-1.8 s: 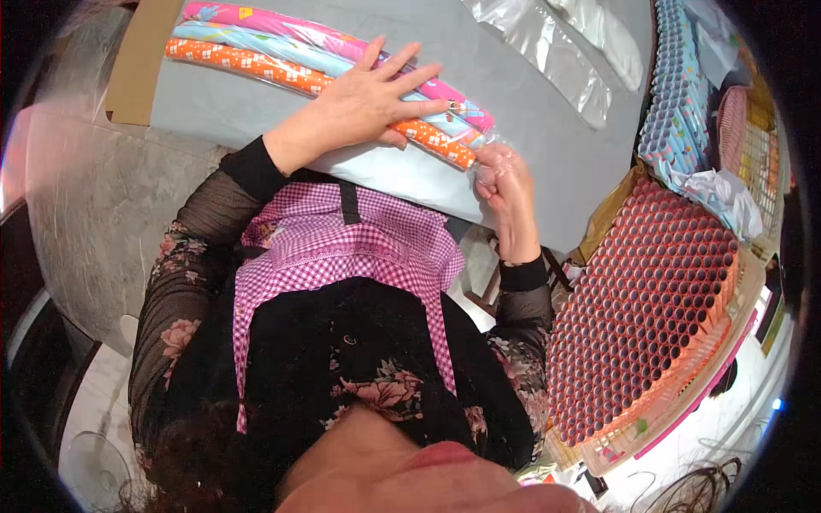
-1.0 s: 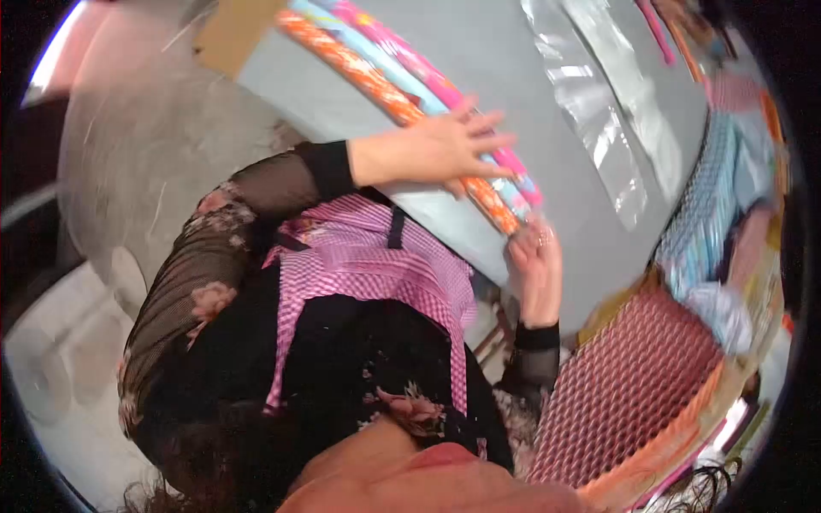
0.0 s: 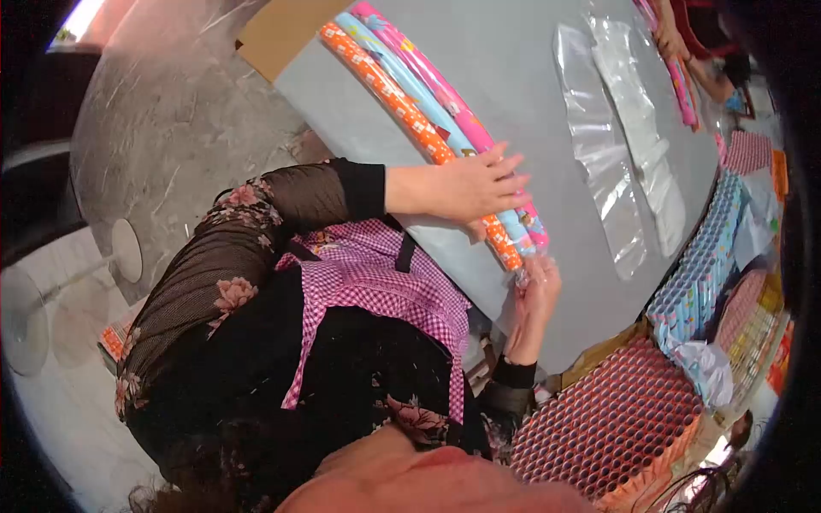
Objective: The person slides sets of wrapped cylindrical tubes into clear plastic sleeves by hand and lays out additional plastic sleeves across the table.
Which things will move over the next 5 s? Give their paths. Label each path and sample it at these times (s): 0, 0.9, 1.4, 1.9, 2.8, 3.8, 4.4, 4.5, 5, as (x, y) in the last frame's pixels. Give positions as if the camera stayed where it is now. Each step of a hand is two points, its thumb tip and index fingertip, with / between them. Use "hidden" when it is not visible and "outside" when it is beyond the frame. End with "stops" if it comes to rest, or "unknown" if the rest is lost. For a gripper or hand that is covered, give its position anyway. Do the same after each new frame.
left hand: (478, 238)/(525, 196) (477, 229)/(530, 192) (475, 227)/(526, 186) (475, 230)/(525, 186) (471, 222)/(531, 184) (457, 163)/(508, 114) (424, 96)/(445, 59) (425, 95)/(448, 58) (436, 101)/(466, 60)
right hand: (529, 252)/(529, 254) (541, 237)/(537, 240) (535, 278)/(531, 266) (522, 266)/(517, 257) (525, 270)/(522, 265) (517, 265)/(515, 262) (529, 276)/(524, 271) (531, 283)/(527, 276) (542, 291)/(540, 278)

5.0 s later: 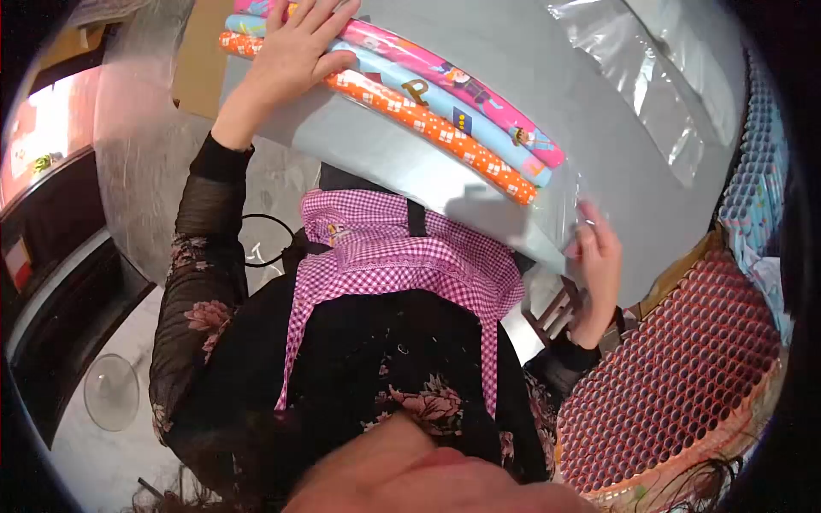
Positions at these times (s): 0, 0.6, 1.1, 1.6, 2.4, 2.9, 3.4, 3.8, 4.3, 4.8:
three patterned paper rolls in a clear plastic sleeve: (391, 80) (387, 76) (374, 72) (371, 64) (368, 60) (337, 88) (365, 68) (380, 73) (387, 80) (391, 79)
left hand: (350, 62)/(350, 3) (356, 60)/(345, 1) (339, 57)/(338, 9) (342, 57)/(343, 9) (347, 57)/(343, 12) (240, 65)/(186, 41) (309, 67)/(299, 37) (324, 76)/(317, 45) (352, 81)/(355, 50) (376, 86)/(383, 55)
right hand: (582, 225)/(577, 208) (400, 153)/(410, 98) (390, 143)/(417, 83) (503, 197)/(554, 149) (539, 194)/(562, 151) (525, 233)/(516, 232) (482, 247)/(473, 252) (477, 247)/(468, 251) (472, 247)/(462, 253) (479, 243)/(472, 246)

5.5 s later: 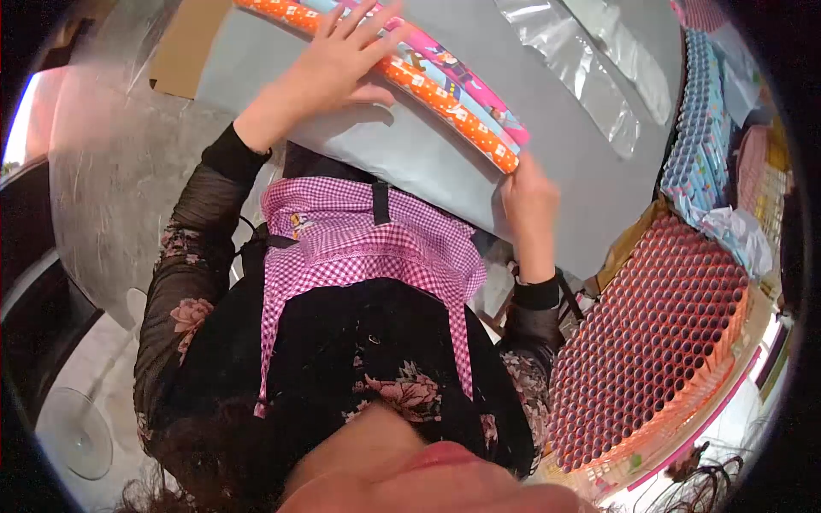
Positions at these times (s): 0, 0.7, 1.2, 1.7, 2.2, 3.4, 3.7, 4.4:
three patterned paper rolls in a clear plastic sleeve: (395, 49) (409, 61) (409, 63) (409, 58) (399, 53) (385, 44) (382, 40) (407, 57)
left hand: (395, 90)/(403, 21) (425, 111)/(468, 46) (424, 117)/(456, 43) (423, 115)/(454, 41) (419, 115)/(454, 42) (407, 116)/(448, 45) (413, 116)/(449, 48) (401, 116)/(449, 52)
right hand: (514, 169)/(517, 164) (548, 193)/(566, 173) (542, 194)/(559, 189) (553, 202)/(552, 198) (511, 188)/(509, 169) (497, 169)/(499, 167) (507, 164)/(511, 173) (534, 182)/(523, 180)

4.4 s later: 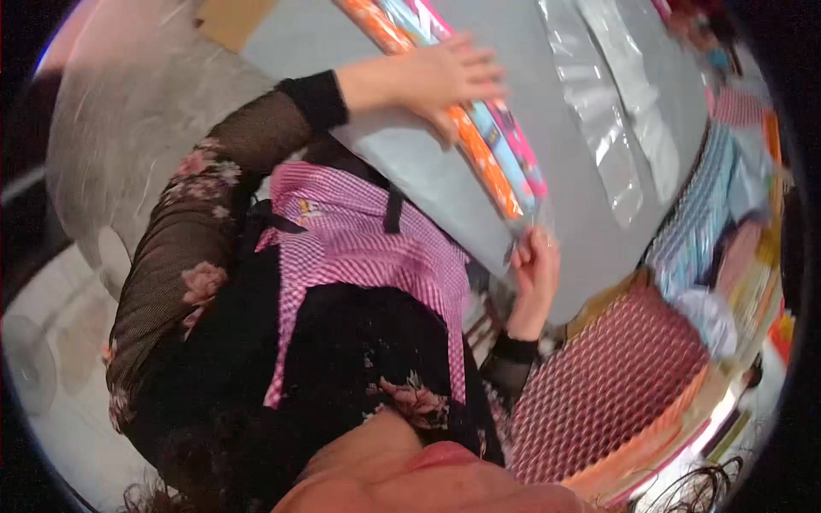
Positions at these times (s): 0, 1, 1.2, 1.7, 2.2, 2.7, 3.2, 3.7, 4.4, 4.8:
three patterned paper rolls in a clear plastic sleeve: (462, 85) (465, 96) (469, 96) (458, 85) (465, 86) (451, 68) (442, 65) (457, 90) stops
left hand: (440, 138)/(503, 94) (462, 141)/(507, 90) (466, 157)/(528, 108) (465, 137)/(515, 92) (466, 146)/(513, 94) (447, 139)/(505, 91) (442, 143)/(502, 93) (457, 151)/(509, 97) (460, 150)/(508, 94) (451, 140)/(511, 93)
right hand: (540, 231)/(530, 226) (554, 258)/(550, 236) (535, 243)/(531, 224) (530, 215)/(523, 215) (518, 222)/(512, 215) (512, 214)/(513, 222) (521, 214)/(521, 222) (511, 219)/(509, 222) (526, 221)/(515, 217) (525, 228)/(513, 216)

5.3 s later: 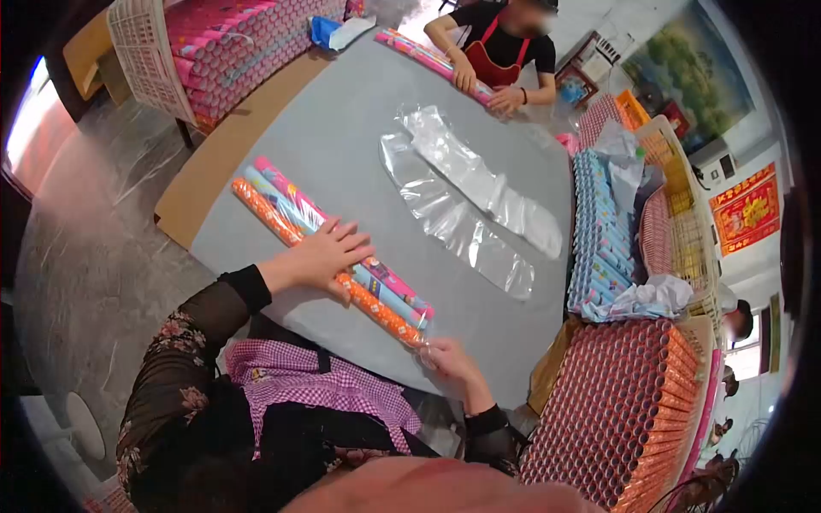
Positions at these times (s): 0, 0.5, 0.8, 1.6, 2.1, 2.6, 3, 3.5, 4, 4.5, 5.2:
left hand: (344, 304)/(371, 249) (345, 303)/(370, 249) (346, 294)/(374, 245) (354, 296)/(374, 244) (356, 296)/(373, 243) (358, 294)/(376, 241) (357, 289)/(379, 243) (351, 300)/(375, 244) (357, 292)/(381, 243) (353, 299)/(373, 244) unknown
right hand: (424, 350)/(413, 347) (417, 352)/(408, 343) (418, 345)/(413, 345) (424, 340)/(419, 339) (435, 335)/(428, 331) (428, 326)/(424, 326) (430, 323)/(432, 329) (433, 326)/(438, 332) (419, 335)/(418, 329) (417, 332)/(420, 332) (426, 332)/(429, 335)

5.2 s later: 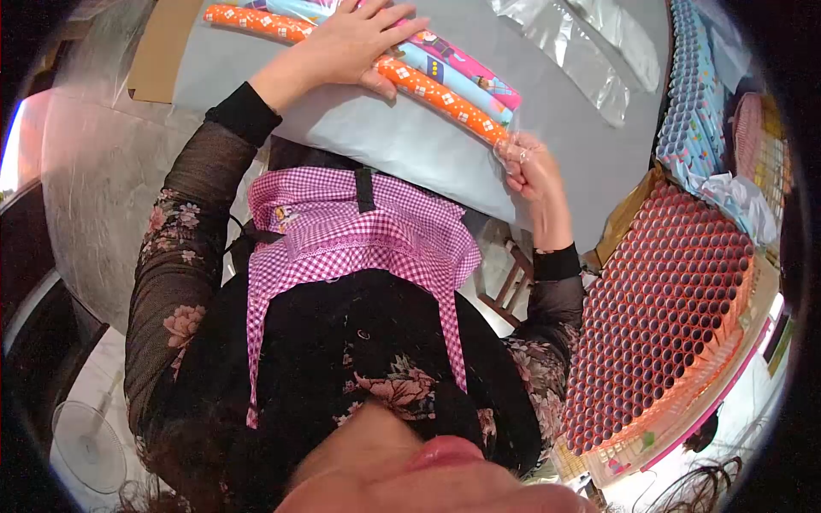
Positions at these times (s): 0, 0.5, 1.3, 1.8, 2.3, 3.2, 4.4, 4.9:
three patterned paper rolls in a clear plastic sleeve: (375, 44) (377, 44) (376, 41) (376, 44) (367, 28) (364, 24) (355, 25) (351, 26)
right hand: (498, 142)/(502, 147) (501, 144)/(503, 146) (508, 137)/(514, 144) (515, 139)/(521, 148) (518, 148)/(519, 152) (521, 144)/(519, 150) (511, 143)/(520, 157) (499, 149)/(502, 157)

